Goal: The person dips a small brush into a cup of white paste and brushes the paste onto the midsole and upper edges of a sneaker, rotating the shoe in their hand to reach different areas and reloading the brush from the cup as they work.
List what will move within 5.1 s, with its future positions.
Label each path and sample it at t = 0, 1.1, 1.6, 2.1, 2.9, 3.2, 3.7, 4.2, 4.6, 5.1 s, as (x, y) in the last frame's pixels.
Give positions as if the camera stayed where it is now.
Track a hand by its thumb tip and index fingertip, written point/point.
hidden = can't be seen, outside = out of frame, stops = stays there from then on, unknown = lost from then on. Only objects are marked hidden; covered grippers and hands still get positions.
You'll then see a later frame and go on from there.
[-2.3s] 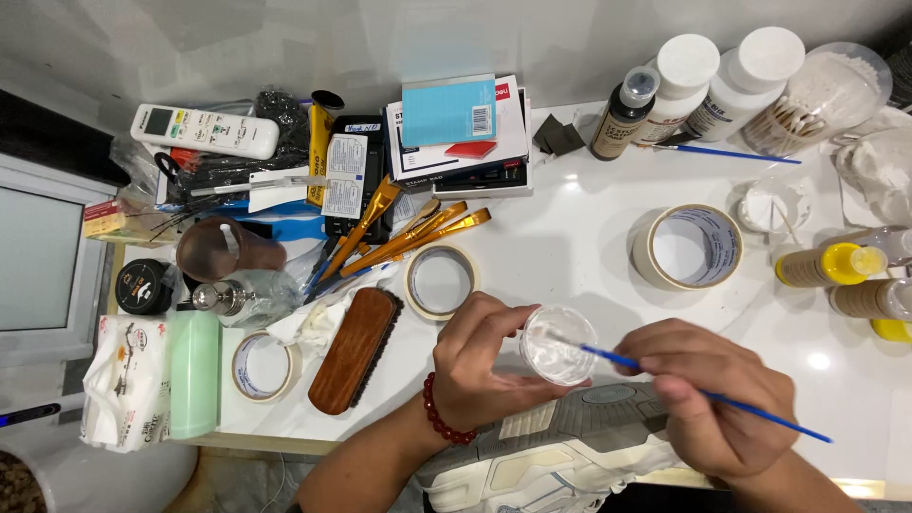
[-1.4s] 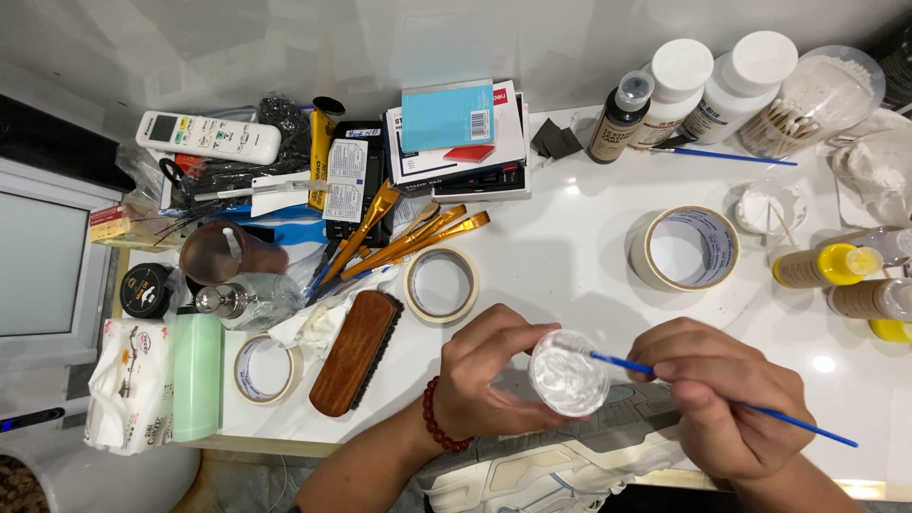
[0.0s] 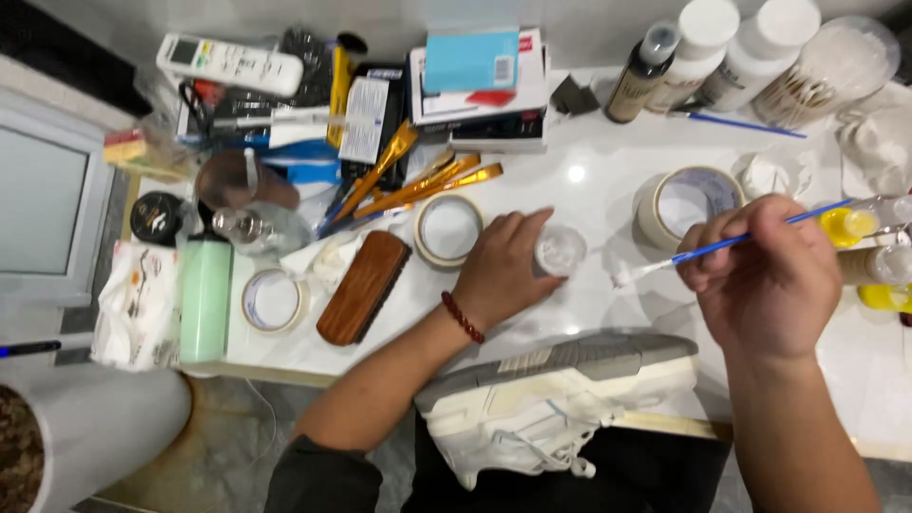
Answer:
small clear cup of white paste: (559, 251) (629, 228) stops
thin blue paintbrush: (734, 242) (624, 467) (672, 469) (704, 497) (663, 462) (698, 427) (681, 286) (763, 240) (728, 272) (714, 289)
white sneaker with grey sole: (556, 403) (542, 421) (540, 424) (544, 424) (553, 412) (551, 428) (541, 441) (560, 346) (551, 326) (541, 306)
left hand: (560, 283)/(548, 213) (445, 441)/(420, 380) (459, 467)/(433, 376) (472, 487)/(441, 378) (497, 306)/(487, 283) (462, 350)/(440, 329) (500, 371)/(511, 349) (517, 266)/(533, 249) (538, 248)/(523, 258) (529, 282)/(529, 259)
right hand: (771, 215)/(740, 257) (631, 460)/(618, 453) (678, 465)/(662, 454) (727, 499)/(706, 486) (704, 466)/(677, 468) (735, 433)/(709, 430) (707, 266)/(689, 285) (813, 221)/(781, 244) (738, 269)/(724, 268) (694, 289)/(680, 289)

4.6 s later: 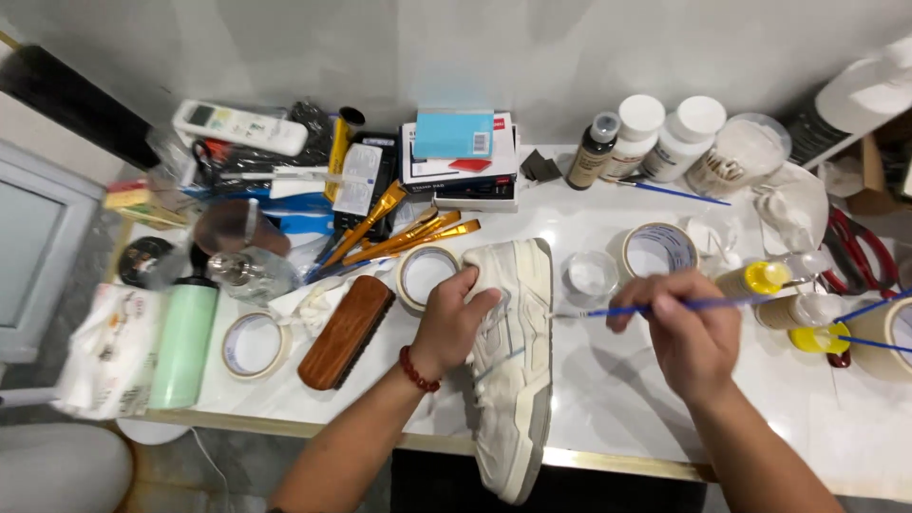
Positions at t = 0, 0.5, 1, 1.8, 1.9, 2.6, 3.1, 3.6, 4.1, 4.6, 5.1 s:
thin blue paintbrush: (656, 306) (646, 322) (637, 321) (628, 315) (616, 310) (636, 310) (639, 326) (630, 331) (632, 343) (623, 324) (626, 329)
white sneaker with grey sole: (510, 363) (500, 344) (498, 351) stops
left hand: (495, 291)/(482, 301) (488, 322)/(487, 301) (445, 378)/(474, 286) (471, 388)/(474, 302) (470, 386)/(474, 308) (477, 386)/(480, 297) (482, 382)/(481, 288) stops
right hand: (663, 303)/(652, 303) (631, 322)/(619, 324) (638, 319)/(623, 323) (621, 316)/(606, 319) (621, 314)/(606, 318) (634, 315)/(620, 323) (632, 324)/(622, 332) (628, 330)/(615, 334) (629, 344)/(616, 351) (631, 314)/(620, 331) (631, 323)/(616, 337)

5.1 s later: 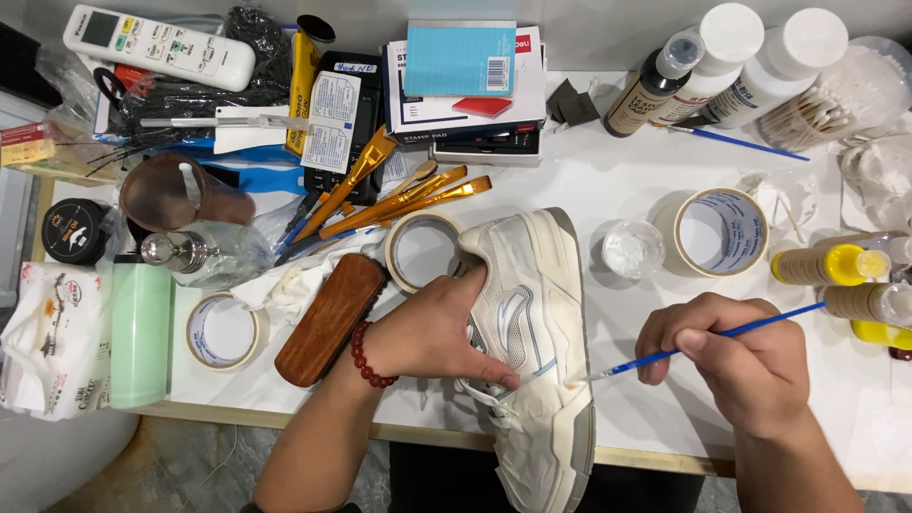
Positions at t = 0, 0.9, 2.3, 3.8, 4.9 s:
thin blue paintbrush: (697, 342) (725, 335) (779, 311) (786, 347) (676, 322)
white sneaker with grey sole: (533, 356) (533, 356) (535, 358) (522, 381) (509, 379)
left hand: (513, 388)/(508, 269) (513, 387)/(506, 272) (540, 391)/(536, 388) (538, 395)/(506, 379) (481, 357)/(467, 295)
right hand: (705, 336)/(682, 349) (724, 334)/(699, 347) (799, 295)/(768, 316) (813, 342)/(783, 354) (669, 355)/(716, 311)

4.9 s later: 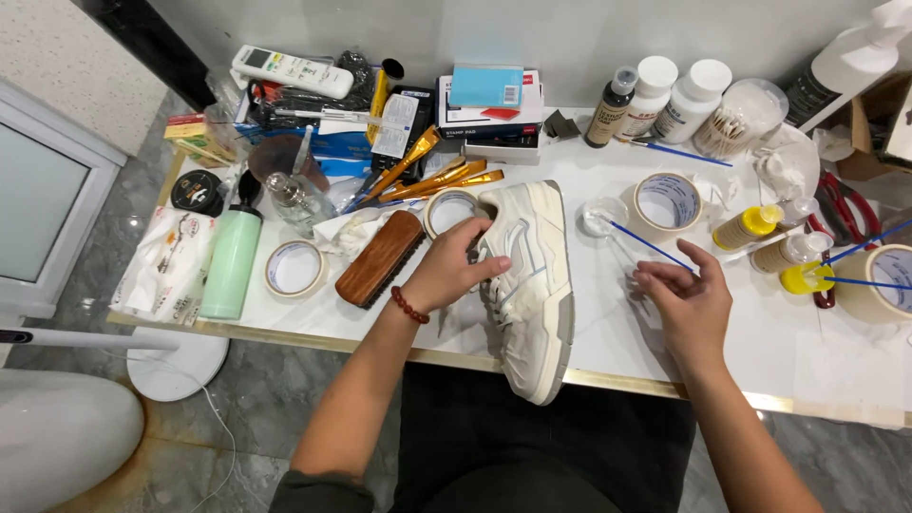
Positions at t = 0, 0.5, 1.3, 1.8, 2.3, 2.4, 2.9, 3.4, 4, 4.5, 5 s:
white sneaker with grey sole: (527, 289) (565, 187) (482, 195) (453, 232) (287, 390) (280, 397) (312, 387) (406, 349) (531, 325) (535, 314) (531, 305)
silver craft knife: (322, 114) (322, 114) (322, 114) (322, 114) (322, 114) (322, 114) (322, 114) (330, 109) (760, 295) (698, 393) (665, 441)
clear plastic knife cap: (366, 118) (366, 118) hidden hidden hidden hidden hidden hidden (688, 333) (607, 371) (575, 425)
left hand: (507, 263)/(495, 230) (454, 173)/(481, 176) (426, 231)/(459, 207) (402, 261)/(447, 239) (206, 376)/(213, 328) (198, 393)/(204, 366) (280, 406)/(268, 399) (387, 370)/(371, 360) (495, 315)/(491, 296) (501, 297)/(497, 283) (577, 448)/(565, 398)
right hand: (647, 277)/(677, 245) (703, 365)/(717, 344) (564, 390)/(594, 333) (509, 373)/(542, 318) (531, 252)/(525, 234) (498, 226)/(492, 210) (371, 171)/(357, 164) (372, 121)/(373, 119) (712, 337)/(704, 304) (645, 387)/(660, 370) (609, 440)/(614, 430)

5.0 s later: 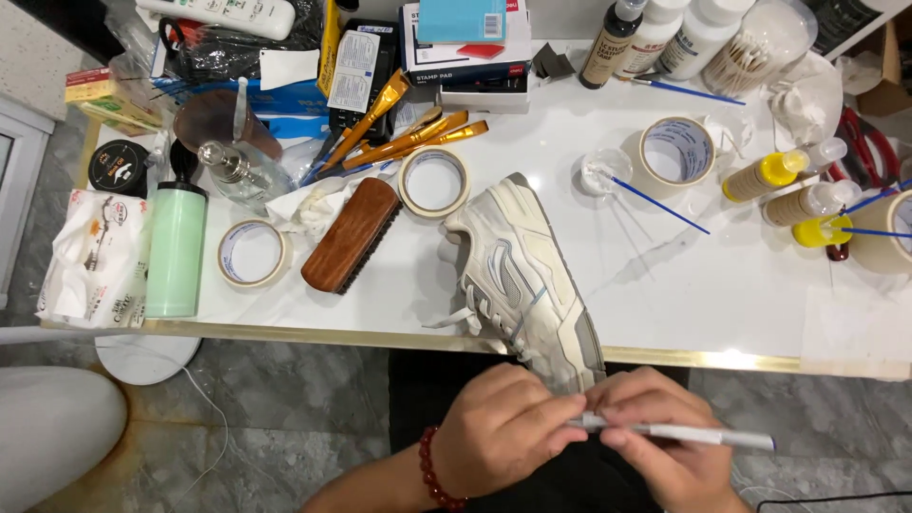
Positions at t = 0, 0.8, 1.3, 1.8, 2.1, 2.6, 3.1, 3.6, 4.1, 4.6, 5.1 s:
white sneaker with grey sole: (524, 288) (524, 288) (524, 266) stops
silver craft knife: (677, 432) (690, 280) (608, 259) (557, 240) (531, 228) (526, 219) (551, 231) (538, 234) (532, 241) (523, 221) (615, 213)
clear plastic knife cap: (581, 422) (454, 283) (485, 283) (493, 282) (494, 283) (493, 283) (494, 279) (495, 277) (497, 279) (497, 279) (489, 276)
left hand: (585, 449)/(572, 395) (452, 279)/(460, 284) (548, 311)/(484, 275) (552, 311)/(492, 278) (553, 312)/(492, 269) (552, 312)/(492, 264) (549, 307)/(492, 264) (551, 309)/(492, 266) (551, 311)/(492, 270) (550, 308)/(493, 267) (544, 304)/(487, 258)
right hand: (613, 427)/(618, 417) (656, 299)/(654, 300) (599, 310)/(603, 305) (568, 292)/(572, 290) (543, 281)/(553, 279) (539, 273)/(543, 269) (566, 286)/(568, 285) (553, 284)/(556, 287) (557, 289)/(557, 286) (547, 272)/(543, 274) (602, 263)/(604, 262)

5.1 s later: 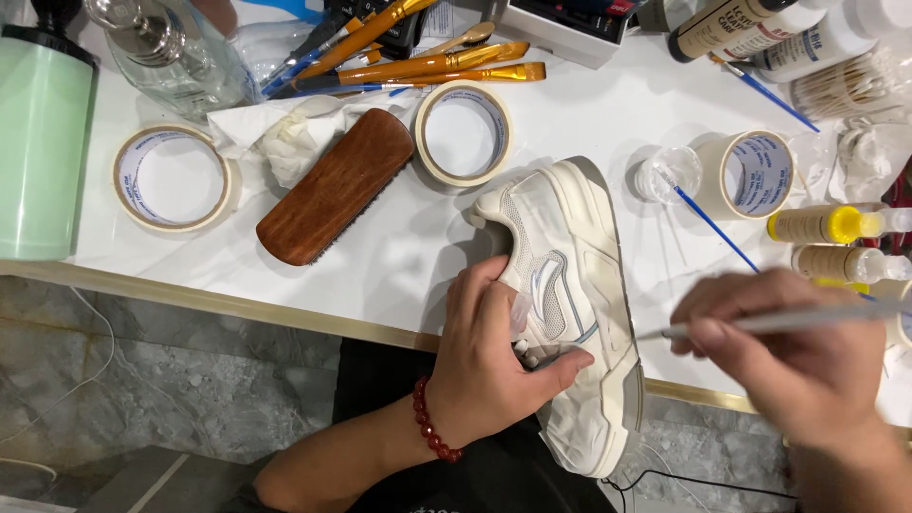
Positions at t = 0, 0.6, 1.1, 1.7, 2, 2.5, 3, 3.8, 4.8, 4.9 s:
white sneaker with grey sole: (566, 311) (579, 329) (576, 329) (574, 328) (572, 330) (578, 336) (587, 339) (610, 342) (612, 356) (610, 355)
silver craft knife: (777, 321) (760, 400) (749, 379) (745, 384) (740, 393) (810, 410) (819, 428) (784, 392) (775, 382) (775, 383)
clear plastic knife cap: (519, 309) (588, 396) (584, 390) (582, 392) (584, 390) (625, 387) (613, 381) hidden hidden hidden
left hand: (584, 363)/(523, 287) (584, 394)/(582, 389) (580, 392)/(586, 383) (579, 390)/(584, 385) (589, 392)/(581, 393) (617, 388)/(607, 392) (602, 378)/(602, 384) (644, 413)/(631, 426) (651, 416)/(629, 421) (652, 411)/(630, 421)
right hand: (687, 344)/(689, 342) (714, 372)/(710, 382) (689, 349)/(689, 368) (684, 353)/(683, 370) (682, 359)/(682, 375) (784, 371)/(762, 400) (792, 388)/(770, 415) (768, 360)/(748, 378) (755, 350)/(740, 367) (755, 350)/(739, 366)

